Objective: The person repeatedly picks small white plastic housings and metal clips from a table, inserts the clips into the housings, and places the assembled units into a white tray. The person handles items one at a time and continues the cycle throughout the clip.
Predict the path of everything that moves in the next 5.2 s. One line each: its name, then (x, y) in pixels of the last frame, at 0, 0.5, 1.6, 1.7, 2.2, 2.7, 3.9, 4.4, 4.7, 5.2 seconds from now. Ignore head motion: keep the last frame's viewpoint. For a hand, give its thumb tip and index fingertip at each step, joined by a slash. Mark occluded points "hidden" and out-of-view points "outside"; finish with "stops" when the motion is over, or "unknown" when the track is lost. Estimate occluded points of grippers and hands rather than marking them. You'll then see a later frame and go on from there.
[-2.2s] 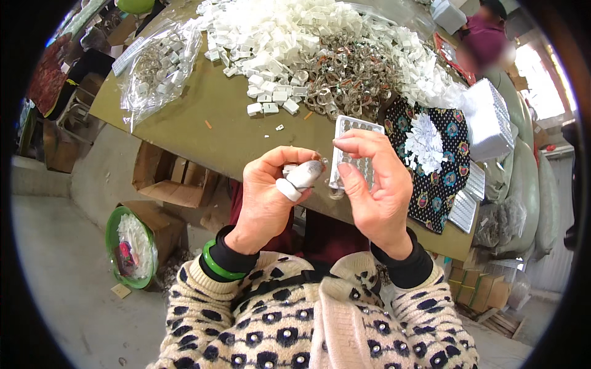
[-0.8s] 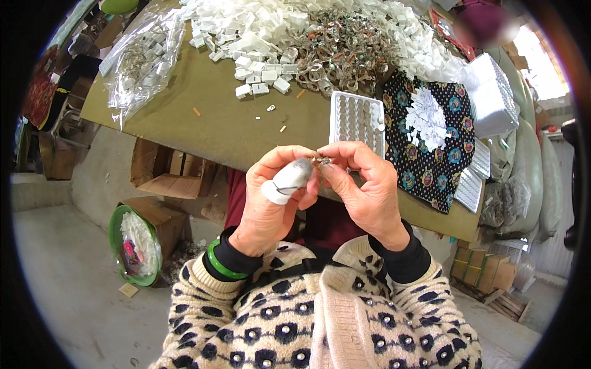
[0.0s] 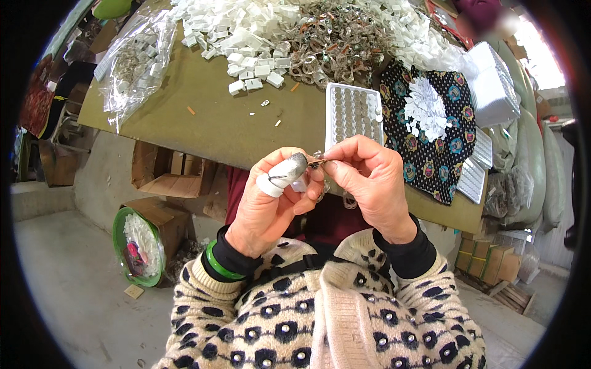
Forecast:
white plastic battery case: hidden hidden hidden hidden (253, 87) (324, 151) (321, 157) (308, 153) (300, 147) (348, 183)
coiled wire with metal contact: (334, 183) (332, 191) (324, 212) (322, 189) (337, 194) (347, 200) (330, 172) (327, 199) (321, 198) (304, 155)
closed white battery case with wire: (299, 184) (302, 187) hidden hidden hidden hidden (294, 173) hidden hidden hidden
left hand: (289, 158)/(304, 160) (287, 155)/(307, 164) (300, 188)/(312, 196) (297, 173)/(302, 174) (239, 95)/(244, 84) (302, 158)/(317, 138) (318, 169)/(311, 157) (306, 163)/(308, 147) (301, 159)/(303, 139) (329, 189)/(338, 172)
right hand: (329, 164)/(326, 158) (330, 163)/(330, 161) (330, 202)/(326, 194) (330, 193)/(329, 186) (340, 163)/(339, 156) (347, 163)/(352, 158) (336, 171)/(340, 171) (327, 172)/(331, 178) (327, 172)/(324, 173) (331, 182)/(331, 174)

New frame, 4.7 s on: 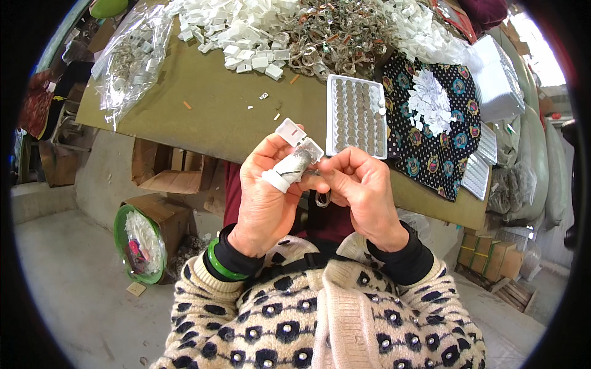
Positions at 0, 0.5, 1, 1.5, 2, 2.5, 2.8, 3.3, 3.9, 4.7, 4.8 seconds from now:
white plastic battery case: (300, 141) (350, 178) (327, 162) (335, 144) (339, 145) (348, 155) (345, 159) (342, 148) (342, 153) (347, 159) (345, 162)
coiled wire with metal contact: (322, 195) (304, 149) (315, 170) (326, 190) (323, 191) (329, 204) (329, 206) (333, 201) (331, 211) (326, 212) (328, 208)
closed white battery case with wire: hidden hidden hidden (307, 155) (307, 161) (313, 173) (313, 177) hidden hidden (312, 176) (314, 174)
left hand: (301, 154)/(304, 133) (331, 185)/(339, 167) (326, 171)/(326, 163) (325, 155)/(328, 139) (334, 161)/(333, 140) (340, 175)/(340, 151) (339, 177)/(337, 158) (327, 160)/(333, 142) (321, 165)/(330, 146) (332, 176)/(333, 163) (330, 174)/(333, 161)
right hand: (328, 167)/(326, 168) (332, 177)/(332, 169) (378, 106)/(381, 102) (384, 119)/(383, 112) (361, 154)/(363, 144) (357, 171)/(356, 156) (359, 170)/(357, 164) (376, 122)/(378, 116) (349, 161)/(354, 151) (346, 168)/(345, 140) (348, 162)/(346, 133)

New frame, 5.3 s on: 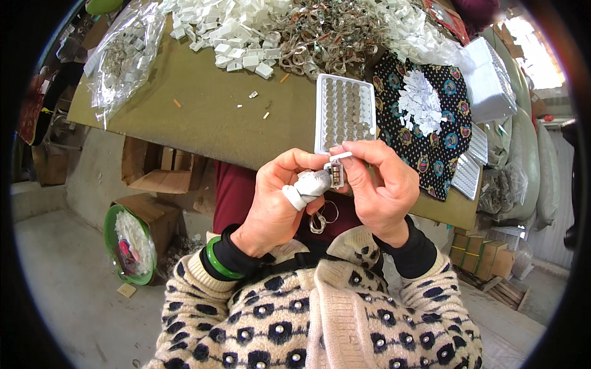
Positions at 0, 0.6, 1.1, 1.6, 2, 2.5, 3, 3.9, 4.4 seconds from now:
white plastic battery case: (337, 170) (334, 182) (320, 172) (330, 171) (329, 180) (328, 181) (327, 185) (286, 143) (294, 141)
coiled wire with metal contact: (321, 218) (311, 245) (332, 197) hidden hidden hidden hidden (305, 178) (305, 178)
left hand: (318, 175)/(323, 162) (319, 173)/(322, 173) (310, 173)/(312, 158) (309, 169)/(326, 148) (311, 175)/(326, 160) (311, 176)/(323, 162) (323, 184)/(327, 168) (277, 138)/(291, 125) (283, 139)/(297, 130)
right hand: (344, 159)/(343, 149) (325, 183)/(329, 161) (406, 131)/(407, 121) (401, 129)/(402, 128) (345, 178)/(352, 173) (340, 179)/(344, 177) (343, 181)/(342, 176) (332, 36)/(336, 37) (330, 40)/(331, 36)

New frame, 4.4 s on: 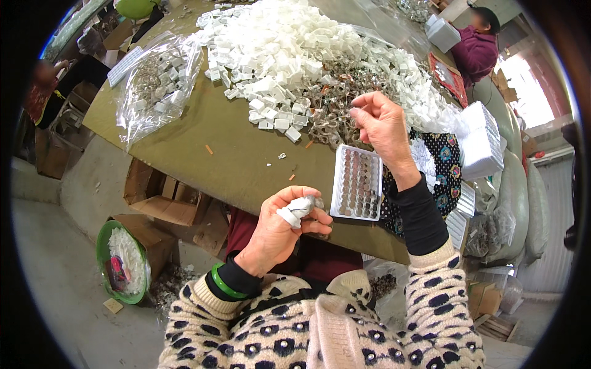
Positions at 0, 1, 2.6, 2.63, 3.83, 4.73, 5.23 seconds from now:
white plastic battery case: (316, 203) (292, 187) (300, 241) (301, 242) hidden hidden hidden
coiled wire with metal contact: hidden (327, 165) (323, 230) (323, 231) (328, 220) (305, 245) (312, 237)
left hand: (307, 200)/(318, 193) (315, 188)/(318, 168) (299, 218)/(308, 217) (299, 218)/(308, 219) (280, 157)/(281, 148) (247, 118)/(260, 108) (252, 119)/(262, 107)
right hand: (351, 112)/(353, 108) (361, 148)/(363, 141) (323, 224)/(326, 215) (324, 225)/(327, 216) (337, 222)/(339, 216) (315, 243)/(314, 239) (324, 235)/(323, 232)

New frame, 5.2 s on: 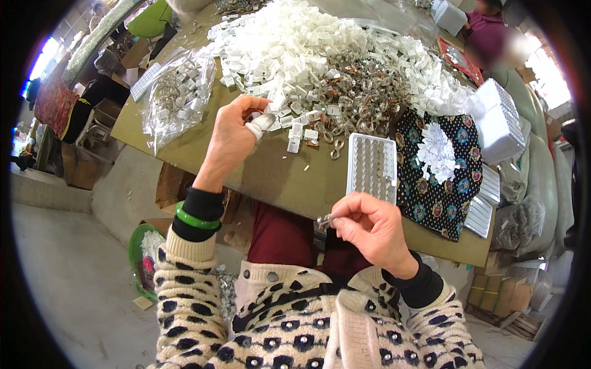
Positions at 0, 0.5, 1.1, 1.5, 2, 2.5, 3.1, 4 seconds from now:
white plastic battery case: (274, 107) (336, 182) (339, 192) (335, 188) (326, 187) (334, 198) (322, 190) (334, 200)
coiled wire with metal contact: (324, 222) (344, 200) (366, 244) (350, 235) (337, 236) (308, 179) (336, 207) hidden
left hand: (265, 117)/(273, 105) (319, 195)/(329, 176) (335, 213)/(332, 192) (334, 208)/(327, 190) (324, 200)/(318, 187) (336, 207)/(325, 200) (313, 196)/(320, 187) (330, 217)/(331, 202)
right hand: (335, 220)/(334, 217) (351, 198)/(354, 192) (356, 207)/(355, 204) (353, 207)/(355, 202) (343, 213)/(348, 211) (348, 210)/(352, 209) (339, 205)/(344, 206) (338, 212)/(334, 207)

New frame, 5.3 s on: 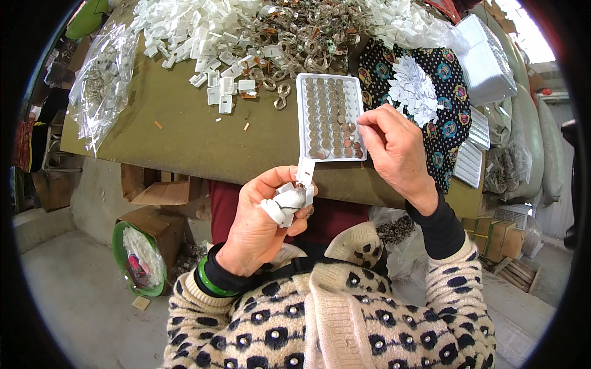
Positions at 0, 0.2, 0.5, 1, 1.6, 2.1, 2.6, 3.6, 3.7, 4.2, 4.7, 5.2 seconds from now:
white plastic battery case: (305, 179) (299, 174) (295, 184) (300, 164) (308, 153) (318, 159) (306, 164) (316, 159) (316, 160) (320, 170) (319, 170) (317, 186)
coiled wire with metal contact: hidden (306, 207) (301, 214) (293, 223) hidden hidden (307, 219) (317, 218) (318, 222) (319, 224) stops
left hand: (295, 185)/(305, 177) (291, 180)/(301, 174) (294, 186)/(296, 180) (283, 176)/(296, 159) (304, 176)/(301, 147) (317, 183)/(312, 156) (303, 174)/(303, 163) (299, 174)/(306, 154) (301, 177)/(308, 158) (307, 186)/(308, 169) (294, 179)/(302, 165) (298, 185)/(300, 172)
right hand: (367, 128)/(365, 124) (356, 132)/(356, 128) (361, 128)/(365, 126) (364, 129)/(363, 124) (352, 148)/(351, 141) (335, 167)/(330, 159) (364, 143)/(362, 135) (330, 168)/(335, 158) (326, 170)/(330, 161) (323, 178)/(321, 150) (331, 155)/(325, 137) (321, 174)/(322, 173)

